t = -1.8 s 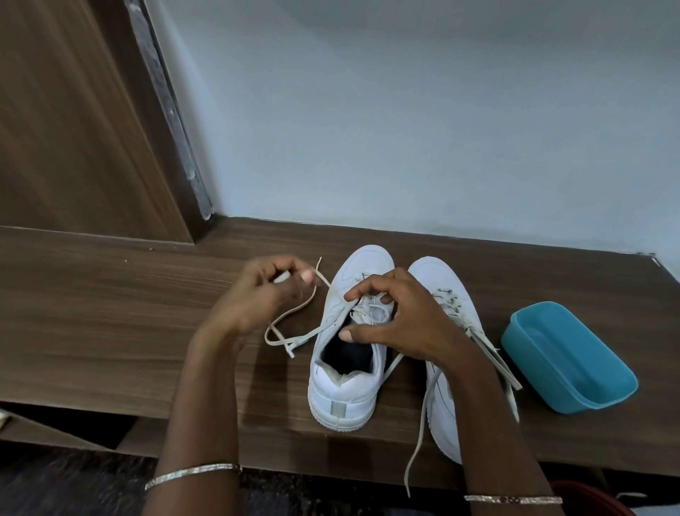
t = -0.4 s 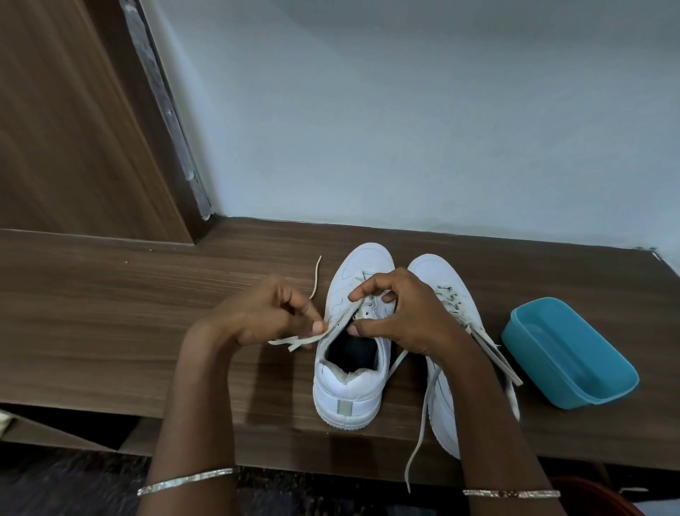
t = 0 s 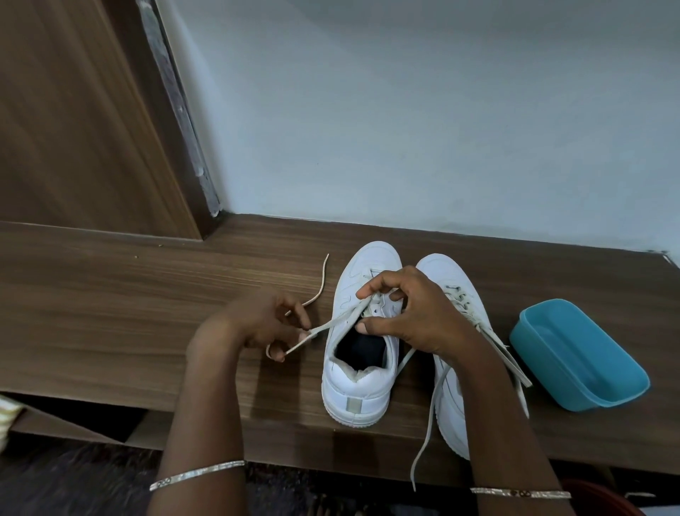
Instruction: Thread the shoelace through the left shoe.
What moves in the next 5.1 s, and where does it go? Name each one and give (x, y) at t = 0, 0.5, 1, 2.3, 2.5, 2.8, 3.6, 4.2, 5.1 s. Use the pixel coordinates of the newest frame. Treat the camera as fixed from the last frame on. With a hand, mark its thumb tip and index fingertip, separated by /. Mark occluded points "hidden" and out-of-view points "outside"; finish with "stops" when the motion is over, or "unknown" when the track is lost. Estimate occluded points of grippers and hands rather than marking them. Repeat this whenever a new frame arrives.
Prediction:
white shoelace: (317, 329) (306, 294) (326, 275) (341, 266) (348, 275) (349, 276) (345, 270) (350, 299) (373, 306)
left hand: (303, 343)/(305, 334) (300, 279)/(292, 274) (311, 260)/(330, 233) (363, 291)/(345, 216) (338, 287)/(317, 228) (319, 275)/(323, 277) (348, 229)/(358, 228) (370, 287)/(374, 281) (377, 310)/(375, 311)
right hand: (356, 328)/(359, 295) (357, 329)/(360, 296) (341, 278)/(338, 280) (353, 265)/(349, 266) (398, 235)/(397, 236) (466, 223)/(442, 228) (355, 262)/(346, 265) (366, 325)/(385, 310) (388, 317)/(391, 319)

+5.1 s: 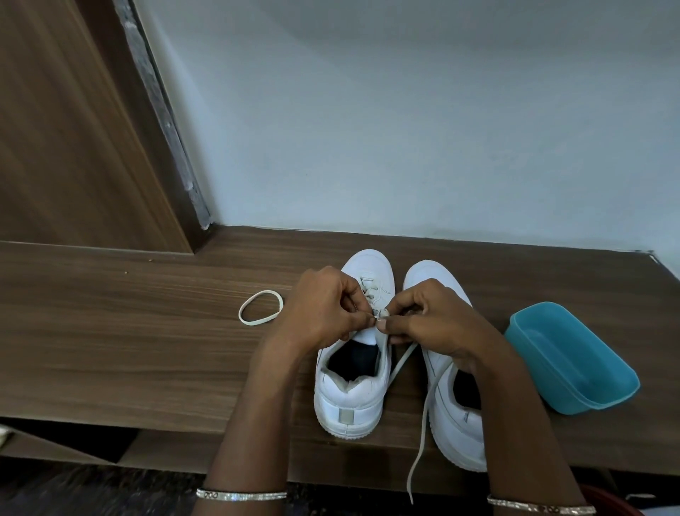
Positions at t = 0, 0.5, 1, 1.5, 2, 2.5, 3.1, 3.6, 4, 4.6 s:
white shoelace: (363, 315) (368, 313) (379, 291) (394, 292) (373, 300) (369, 306) stops
left hand: (367, 320)/(365, 320) (372, 324)/(363, 318) (385, 304)/(386, 307) (397, 298)/(397, 293) (344, 270)/(355, 262) (315, 314)/(331, 314) (340, 315)/(337, 321) (328, 300)/(330, 317) (348, 313)/(348, 312) (337, 304)/(334, 314)
right hand: (378, 326)/(381, 328) (378, 316)/(378, 315) (411, 256)/(399, 267) (454, 249)/(455, 245) (377, 283)/(374, 294) (425, 247)/(421, 262) (388, 312)/(385, 312) (431, 260)/(430, 256) (378, 307)/(378, 305) (401, 315)/(393, 317)

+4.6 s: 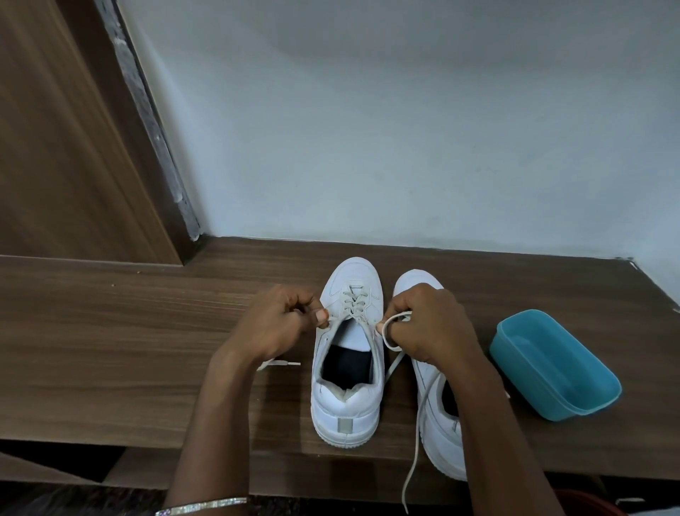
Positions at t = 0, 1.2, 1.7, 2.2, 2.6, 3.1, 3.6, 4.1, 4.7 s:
white shoelace: (357, 313) (352, 315) (351, 310) (360, 301) (362, 291) (350, 303) (355, 299) (358, 302) (364, 293)
left hand: (326, 314)/(323, 326) (339, 313)/(330, 332) (320, 274)/(329, 303) (360, 275)/(344, 282) (351, 261)/(361, 270) (323, 259)/(334, 274) (350, 294)/(319, 290) (348, 309)/(328, 312) (332, 289)/(334, 301)
right hand: (391, 325)/(382, 327) (366, 325)/(368, 325) (374, 284)/(374, 318) (379, 259)/(368, 280) (373, 257)/(384, 269) (350, 289)/(342, 295) (376, 272)/(359, 284) (368, 283)/(366, 288) (391, 265)/(381, 286)

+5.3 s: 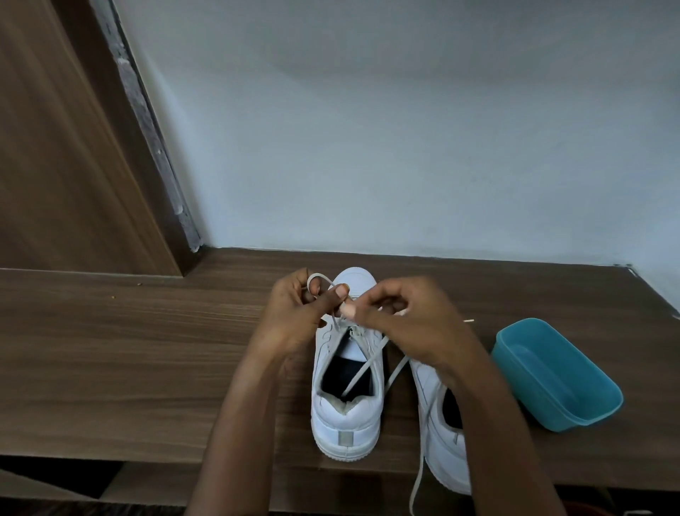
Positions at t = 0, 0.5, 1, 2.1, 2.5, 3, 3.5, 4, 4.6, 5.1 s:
white shoelace: (355, 321) (349, 315) (360, 303) (346, 307) (352, 315) (356, 325) (350, 327) (350, 327) (352, 326) (353, 320)
left hand: (346, 289)/(317, 295) (343, 292)/(308, 298) (335, 292)/(304, 296) (283, 261)/(311, 296) (273, 288)/(276, 315) (343, 312)/(338, 322) (334, 327)/(337, 328) (339, 333)/(339, 331) (321, 327)/(322, 333) (332, 302)/(337, 321)
right hand: (341, 312)/(352, 314) (331, 309)/(342, 316) (447, 258)/(458, 281) (359, 300)/(357, 305) (399, 319)/(400, 329) (379, 328)/(367, 325) (343, 344)/(361, 332) (358, 327)/(367, 330) (368, 331)/(377, 338) (370, 293)/(368, 318)

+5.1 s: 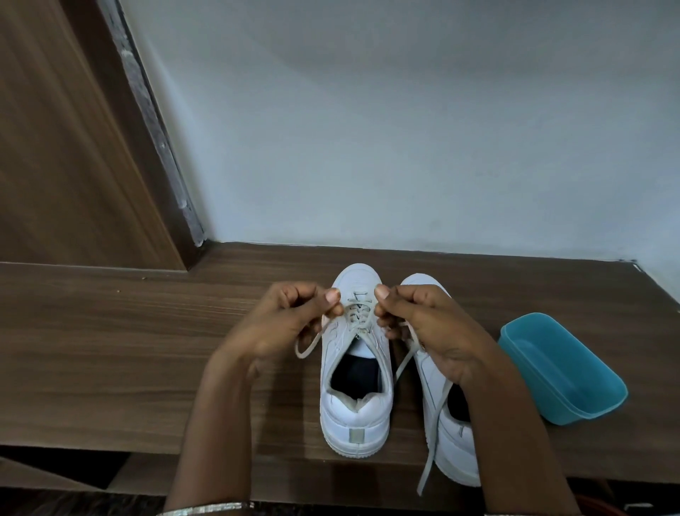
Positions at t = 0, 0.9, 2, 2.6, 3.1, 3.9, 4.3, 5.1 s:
left hand: (337, 296)/(343, 315) (356, 302)/(369, 307) (360, 295)/(361, 289) (361, 292)/(344, 300) (364, 297)/(352, 304) (357, 305)/(365, 299) (353, 298)/(348, 309) (354, 300)/(357, 310)
right hand: (375, 287)/(373, 312) (376, 278)/(367, 293) (360, 303)/(356, 300) (362, 303)/(352, 297) (364, 294)/(355, 300) (366, 295)/(363, 290) (366, 328)/(361, 299) (359, 307)/(365, 308)

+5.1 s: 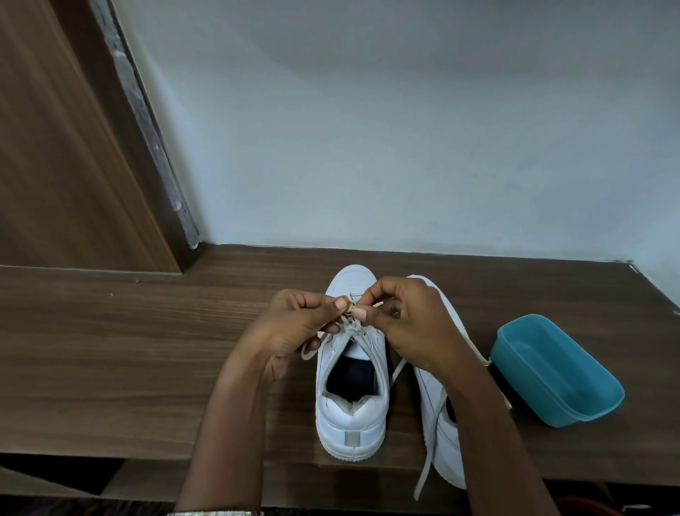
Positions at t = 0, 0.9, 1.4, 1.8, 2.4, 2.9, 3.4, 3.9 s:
white shoelace: (352, 314) (350, 314) (348, 317) (349, 318) (356, 322) (360, 312) (324, 297) (312, 339)
left hand: (350, 303)/(352, 312) (317, 293)/(329, 313) (305, 308)/(311, 321) (304, 308)/(309, 323) (340, 298)/(336, 332) (352, 307)/(348, 323) (291, 243)/(301, 231) (283, 303)/(290, 308)
right hand: (354, 310)/(361, 311) (382, 303)/(384, 310) (388, 315)/(390, 320) (390, 318)/(391, 322) (375, 358)/(370, 321) (376, 297)/(383, 297) (291, 363)/(277, 347) (361, 319)/(360, 294)

